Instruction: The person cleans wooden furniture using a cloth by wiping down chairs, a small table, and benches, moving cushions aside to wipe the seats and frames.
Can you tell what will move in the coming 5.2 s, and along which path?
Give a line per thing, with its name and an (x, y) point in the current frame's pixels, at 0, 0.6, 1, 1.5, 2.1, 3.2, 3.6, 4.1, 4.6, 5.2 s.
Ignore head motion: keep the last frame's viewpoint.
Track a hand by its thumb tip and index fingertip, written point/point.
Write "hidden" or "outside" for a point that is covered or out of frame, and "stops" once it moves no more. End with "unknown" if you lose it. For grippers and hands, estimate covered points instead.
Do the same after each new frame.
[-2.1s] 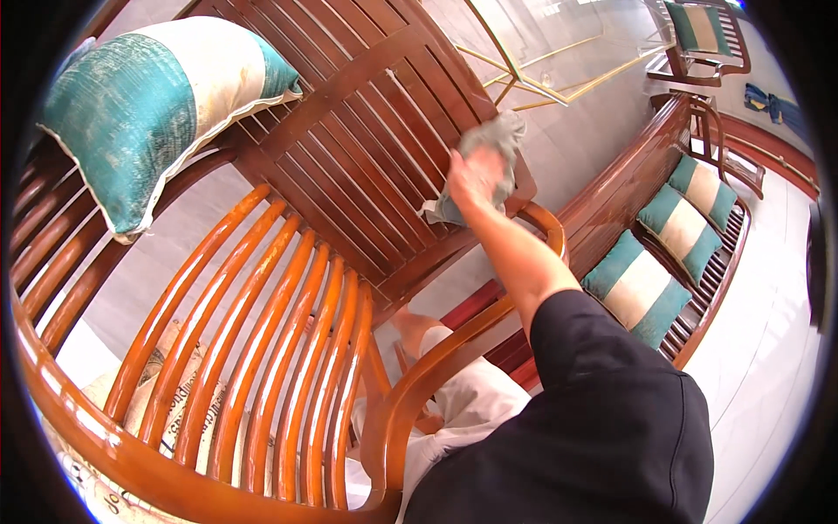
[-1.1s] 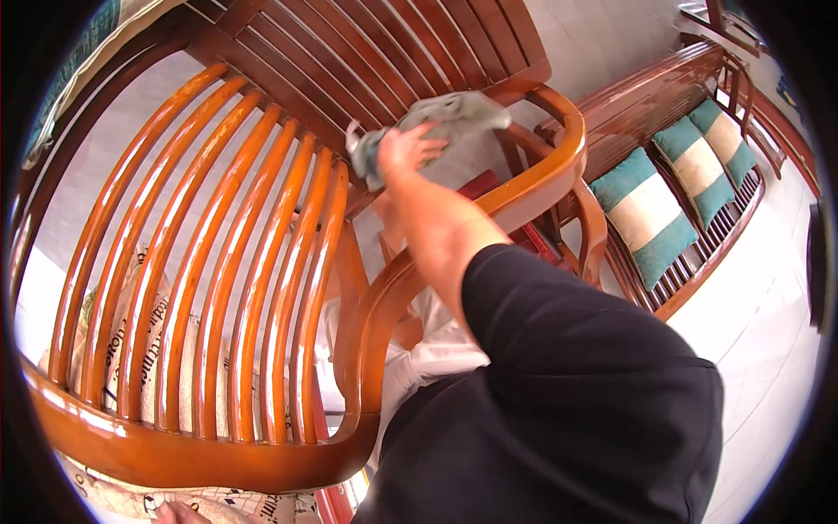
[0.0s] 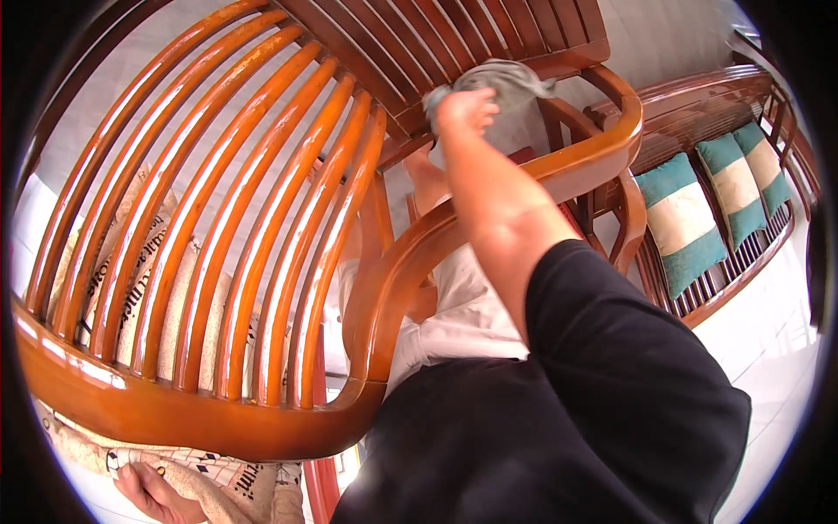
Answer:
grey-green cleaning cloth: (487, 86) (397, 177) (390, 134) (473, 246) (608, 235) (586, 254) (198, 410) (126, 348) hidden hidden
beige printed frilled cushion: (170, 314) (161, 355) (144, 430) (169, 469) hidden (349, 86) stops
left hand: (131, 464)/(115, 454) (136, 457)/(121, 445) (139, 428)/(125, 414) (134, 494)/(125, 493) unknown
right hand: (474, 97)/(495, 95) (409, 153)/(406, 146) (358, 156)/(361, 140) (506, 248)/(468, 219) (625, 233)/(618, 222) (610, 269)/(604, 245) (245, 432)/(208, 401) (162, 344)/(101, 349) unknown

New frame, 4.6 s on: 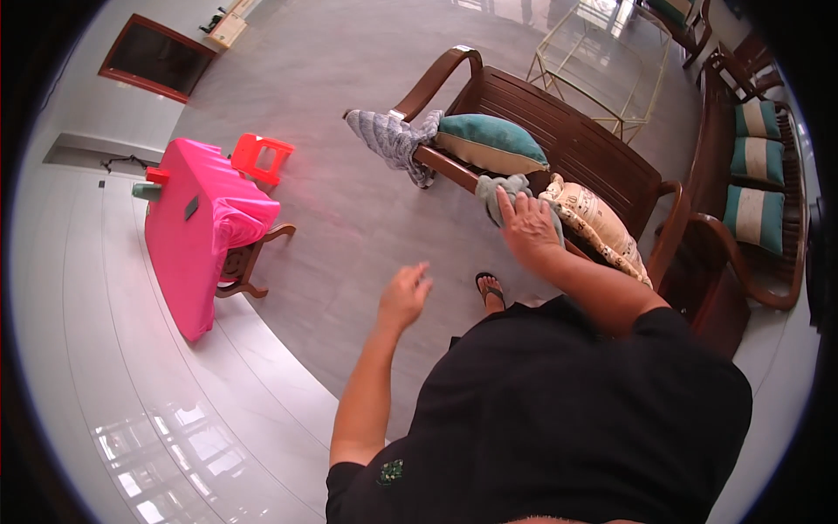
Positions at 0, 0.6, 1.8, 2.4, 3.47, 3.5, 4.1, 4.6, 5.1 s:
grey-green cleaning cloth: (505, 199) (494, 187) (484, 183) (488, 184) (376, 118) (376, 117) (397, 154) (405, 145) (433, 119)
blue-grey quilted towel: (395, 138) (415, 138) (571, 247) stops
left hand: (431, 282)/(427, 264) (411, 140)/(374, 135) (538, 260)/(557, 215) (495, 251)/(512, 247) (307, 224)/(310, 216) (311, 217)/(313, 207) (258, 224)/(260, 221) (263, 151)/(268, 146) (283, 81)/(287, 80)
right hand: (514, 220)/(504, 187) (495, 216)/(491, 174) (471, 193)/(476, 170) (473, 198)/(482, 170) (371, 122)/(378, 113) (372, 122)/(378, 114) (386, 140)/(390, 142) (383, 144)/(415, 141) (417, 120)/(440, 115)

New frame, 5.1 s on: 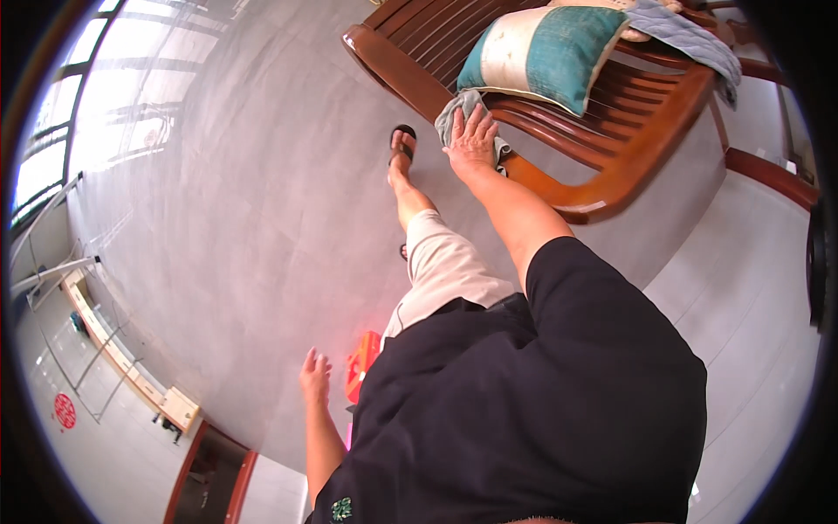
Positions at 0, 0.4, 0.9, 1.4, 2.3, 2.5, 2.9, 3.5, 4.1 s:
grey-green cleaning cloth: (463, 121) (438, 94) (439, 96) (403, 79) (497, 18) (534, 13) (424, 50) (482, 8) hidden
left hand: (324, 355)/(316, 347) (357, 228)/(353, 220) (385, 213)/(380, 198) (360, 157)/(356, 138) outside stops
right hand: (451, 145)/(462, 109) (422, 128)/(437, 84) (423, 133)/(433, 86) (392, 90)/(397, 68) (507, 11)/(510, 6) outside (411, 66)/(413, 53) (455, 27)/(463, 13) (487, 3)/outside

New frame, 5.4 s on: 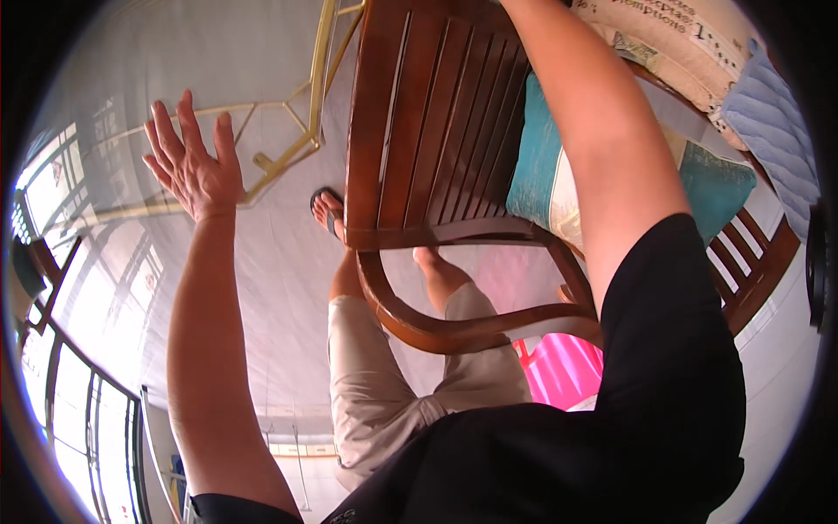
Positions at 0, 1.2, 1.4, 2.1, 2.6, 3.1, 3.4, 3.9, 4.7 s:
grey-green cleaning cloth: hidden (380, 225) (387, 6) outside (419, 181) (476, 178) (504, 178) (407, 219) (516, 210)
right hand: outside (397, 240)/(382, 228) (441, 0)/outside (502, 9)/outside (441, 216)/(437, 188) (495, 24)/(512, 6) (475, 195)/(502, 183) (382, 216)/(403, 217) (522, 241)/(517, 230)

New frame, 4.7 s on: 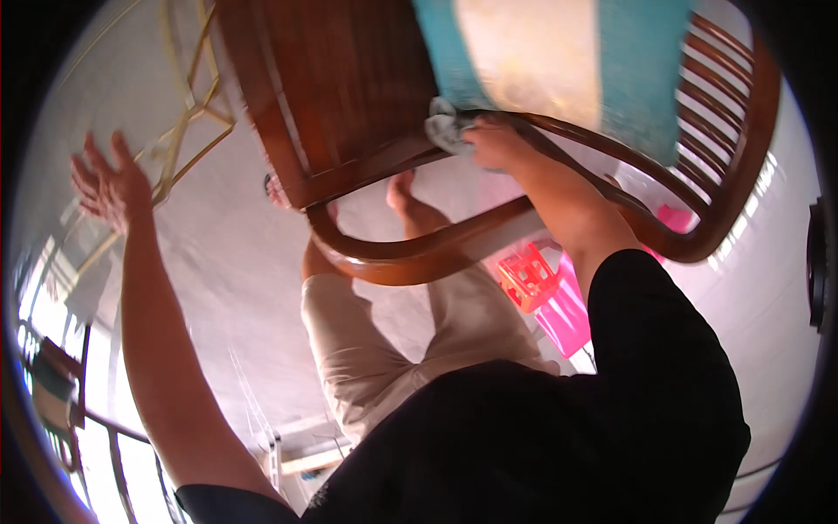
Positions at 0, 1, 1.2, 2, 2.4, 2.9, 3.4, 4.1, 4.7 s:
grey-green cleaning cloth: (449, 126) (721, 186) (724, 186) (696, 210) (675, 168) (572, 114) (687, 185) hidden (718, 226)
teal and cream striped cushion: (550, 63) (535, 14) outside (268, 209) (259, 180) (254, 211) (261, 197) (233, 164) (229, 170)
left hand: (117, 139)/(84, 138) (599, 131)/(635, 115) (536, 162)/(591, 130) (265, 394)/(266, 388) (232, 391)/(249, 368) (298, 359)/(237, 390) (354, 268)/(305, 264) (313, 243)/(290, 239) (307, 248)/(282, 243)
right hand: (470, 154)/(461, 146) (701, 224)/(721, 212) (703, 223)/(723, 212) (708, 237)/(713, 208) (667, 202)/(673, 162) (556, 156)/(547, 106) (683, 223)/(682, 184) unknown

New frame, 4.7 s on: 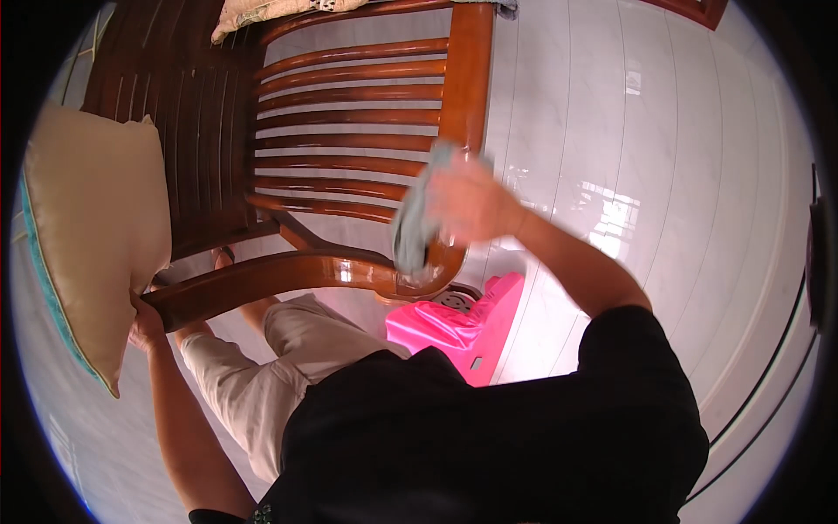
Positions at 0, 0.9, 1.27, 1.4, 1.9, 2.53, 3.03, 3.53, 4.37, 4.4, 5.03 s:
grey-green cleaning cloth: (427, 210) (422, 188) (420, 180) (406, 250) (269, 253) (363, 227) (374, 191) (278, 173) (305, 143) (296, 145) (393, 111)
teal and cream striped cushion: (97, 223) (105, 228) (105, 234) (102, 239) (100, 243) (105, 240) (107, 250) (114, 277) (117, 262) (118, 266) (114, 251)
left hand: (128, 285)/(116, 283) (120, 276)/(107, 277) (121, 272)/(107, 271) (121, 276)/(109, 274) (130, 269)/(115, 268) (127, 276)/(114, 275) (134, 277)/(123, 275) (145, 276)/(137, 270) (148, 292)/(143, 289) stops
right hand: (450, 212)/(434, 195) (457, 33)/(443, 26) (452, 208)/(442, 190) (430, 282)/(420, 260) (270, 290)/(257, 262) (343, 259)/(337, 242) (375, 219)/(354, 193) (259, 190)/(256, 172) (319, 167)/(305, 140) (306, 167)/(293, 141) (412, 132)/(407, 117)

